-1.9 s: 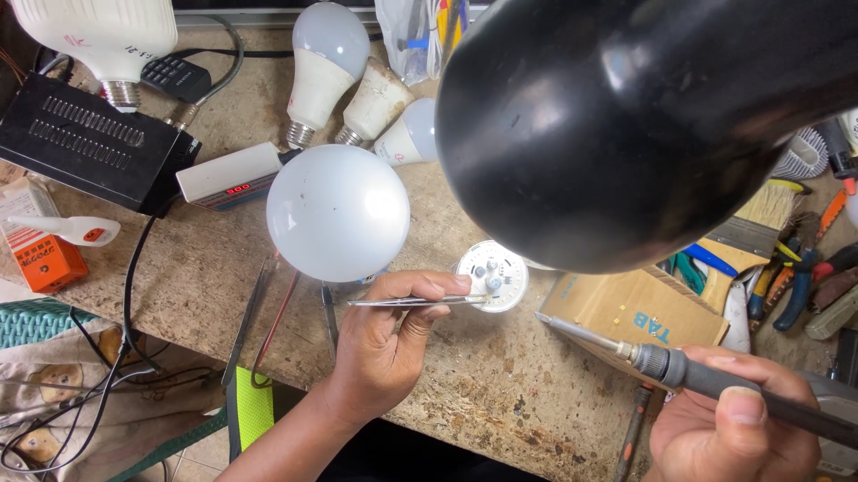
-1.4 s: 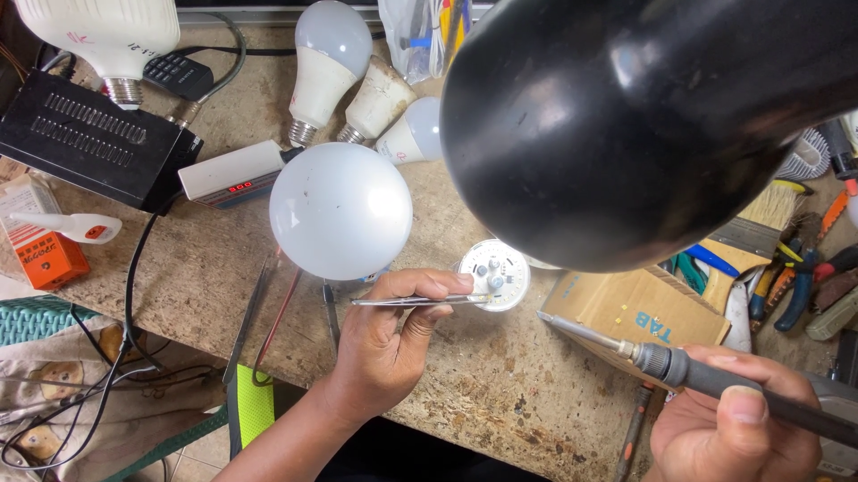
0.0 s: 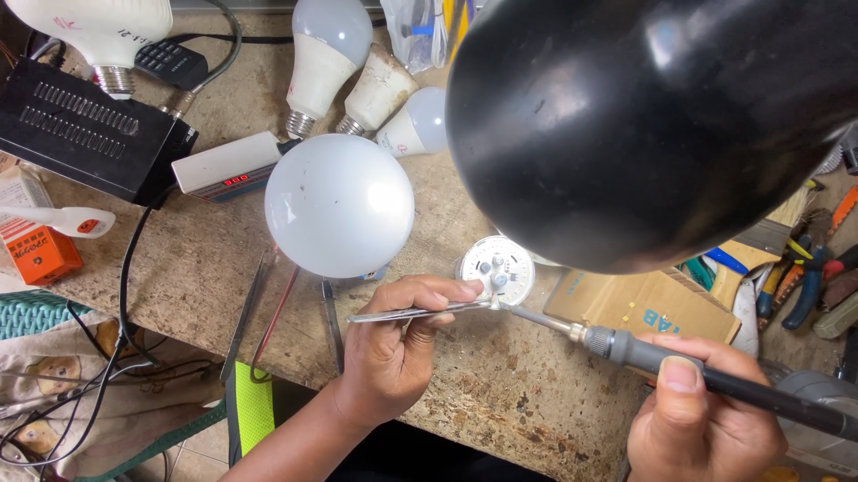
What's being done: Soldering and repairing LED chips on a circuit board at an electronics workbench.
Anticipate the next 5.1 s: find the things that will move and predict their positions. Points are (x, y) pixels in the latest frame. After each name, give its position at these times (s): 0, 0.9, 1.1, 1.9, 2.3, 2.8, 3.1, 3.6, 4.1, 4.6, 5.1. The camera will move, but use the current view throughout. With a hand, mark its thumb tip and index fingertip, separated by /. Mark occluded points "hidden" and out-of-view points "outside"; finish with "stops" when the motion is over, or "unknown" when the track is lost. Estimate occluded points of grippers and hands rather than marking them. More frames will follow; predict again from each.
metal tweezers: (418, 312) (419, 310) (418, 311) (420, 314) (420, 314) (419, 314) (419, 314) (419, 314) (419, 314) (420, 313) (401, 360)
grey-handled soldering iron: (643, 355) (634, 352) (633, 353) (631, 354) (631, 353) (630, 353) (631, 353) (631, 353) (648, 356) (660, 360) (699, 378)
left hand: (436, 307)/(441, 305) (434, 305)/(437, 304) (435, 305)/(439, 304) (437, 309)/(440, 308) (437, 309)/(441, 309) (439, 308)/(441, 308) (438, 307)/(441, 307) (438, 307)/(441, 308) (438, 308)/(441, 307) (440, 308)/(442, 306) (437, 360)/(441, 342)
right hand: (681, 362)/(669, 345) (670, 357)/(650, 345) (669, 357)/(650, 345) (668, 359)/(649, 346) (668, 359)/(650, 346) (668, 359)/(653, 346) (668, 361)/(650, 346) (668, 361)/(651, 346) (685, 371)/(682, 348) (700, 380)/(688, 356) (758, 415)/(736, 377)

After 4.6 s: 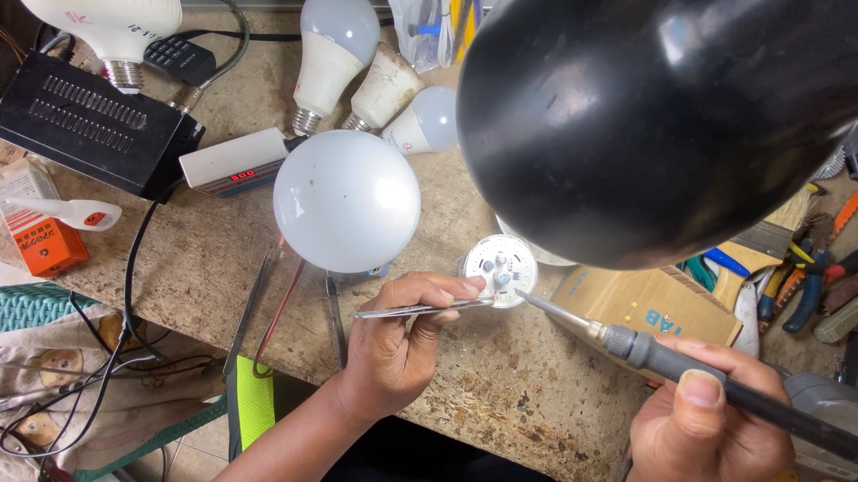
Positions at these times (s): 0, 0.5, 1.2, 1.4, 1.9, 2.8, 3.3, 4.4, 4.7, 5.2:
metal tweezers: (424, 309) (404, 356) (521, 359) stops
grey-handled soldering iron: (662, 359) (700, 377) (799, 453) (825, 481) (801, 424) (793, 389) (811, 472) (643, 473) outside outside
round white LED board on its base: (500, 270) (500, 270) (500, 270) (508, 267) (505, 296) stops
thin solder wire: hidden hidden hidden hidden hidden hidden outside (468, 322) (420, 354) (451, 358)
left hand: (445, 305)/(446, 301) (441, 355)/(445, 338) (511, 337)/(436, 243) (514, 309)/(483, 225) (504, 386)/(436, 317) (394, 407)/(389, 403) outside (453, 343)/(458, 314) (468, 327)/(441, 314) (499, 338)/(472, 321)
right hand: (701, 379)/(690, 355) (759, 414)/(738, 377) outside outside outside/(788, 426) (841, 415)/(762, 395) outside outside/(668, 466) outside/(633, 471) outside

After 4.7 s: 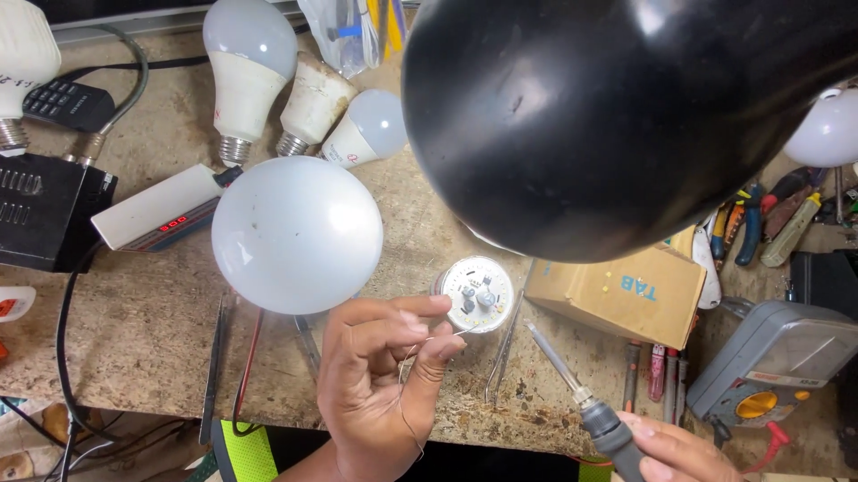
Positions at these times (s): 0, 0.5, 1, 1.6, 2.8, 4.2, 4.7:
grey-handled soldering iron: (617, 445) (606, 452) (604, 443) (588, 442) (578, 437) hidden hidden
thin solder wire: (406, 382) (440, 377) (448, 359) (454, 352) (453, 353) hidden hidden
left hand: (450, 339)/(419, 335) (483, 343)/(453, 334) (493, 336)/(458, 328) (491, 331)/(461, 328) (489, 329)/(457, 328) (523, 348)/(460, 382) (508, 326)/(468, 362)
right hand: (648, 475)/(627, 425) outside/(622, 440) (639, 480)/(620, 429) (616, 479)/(603, 421) (606, 480)/(592, 429) unknown

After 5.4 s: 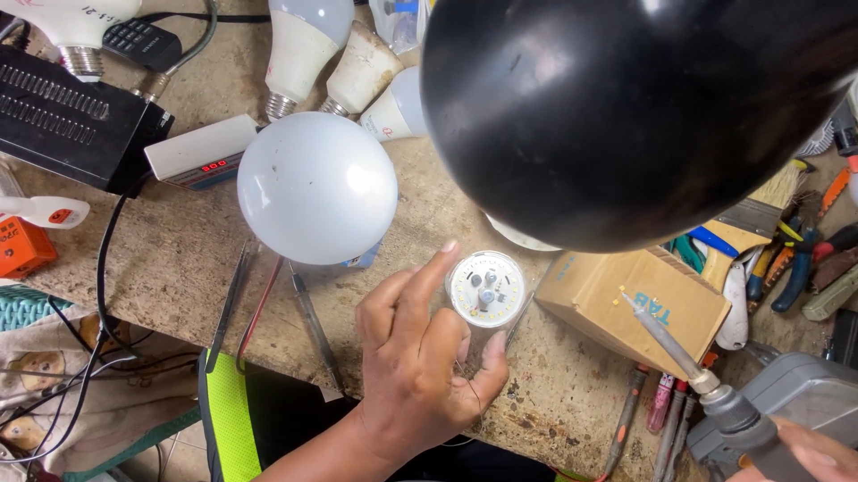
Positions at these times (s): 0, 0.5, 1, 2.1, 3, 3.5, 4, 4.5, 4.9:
grey-handled soldering iron: (748, 431) (653, 402) (630, 359) (618, 349) (633, 357) (583, 445) (572, 443) stops
thin solder wire: (463, 382) (410, 360) (453, 348) (445, 386) (445, 389) (440, 397) stops
left hand: (497, 331)/(453, 347) (401, 396)/(411, 382) (451, 368)/(450, 364) (454, 351)/(455, 354) stops
right hand: (776, 411)/(713, 404) (658, 425)/(685, 397) (647, 383)/(654, 348) (639, 372)/(637, 338) (652, 386)/(654, 348) outside/(601, 432) outside/(588, 433) stops

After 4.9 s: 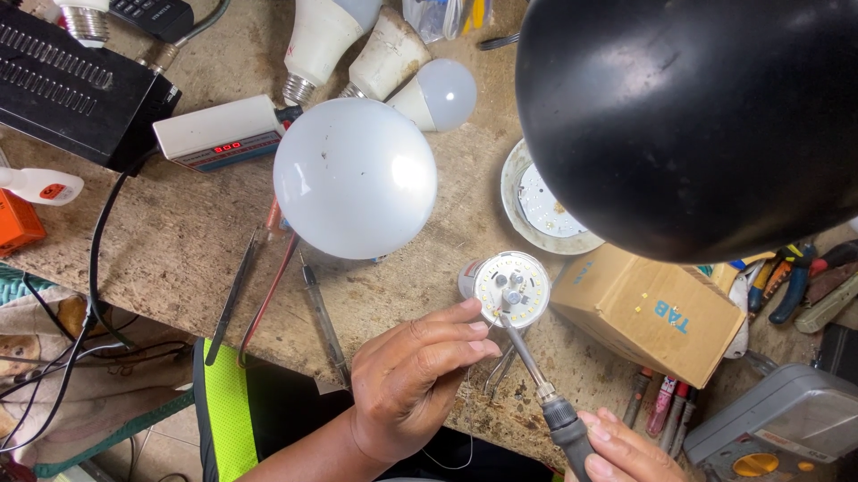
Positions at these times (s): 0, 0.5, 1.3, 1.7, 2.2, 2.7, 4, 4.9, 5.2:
grey-handled soldering iron: (570, 436) (570, 438) (570, 436) (571, 436) outside outside outside hidden hidden
thin solder wire: (469, 395) (470, 394) (472, 394) (473, 395) (502, 395) hidden hidden hidden hidden
red multimeter probe: (637, 399) (637, 399) (637, 399) (637, 399) (637, 399) (637, 399) hidden outside (654, 427)
black multimeter probe: (324, 321) (324, 321) (324, 321) (324, 321) (324, 321) (324, 321) (324, 321) (329, 475) outside
left hand: (482, 350)/(487, 346) (480, 347)/(487, 345) (481, 347)/(488, 345) (479, 345)/(489, 346) (499, 417)/(508, 408) (473, 396)/(489, 390) outside (318, 464)/(341, 425) (415, 452)/(377, 448)
right hand: outside/(588, 432) (592, 480)/(589, 431) outside/(587, 433) (590, 478)/(585, 430) outside/(789, 471) outside (621, 410)/(650, 398) outside/(715, 452) (611, 397)/(626, 369)

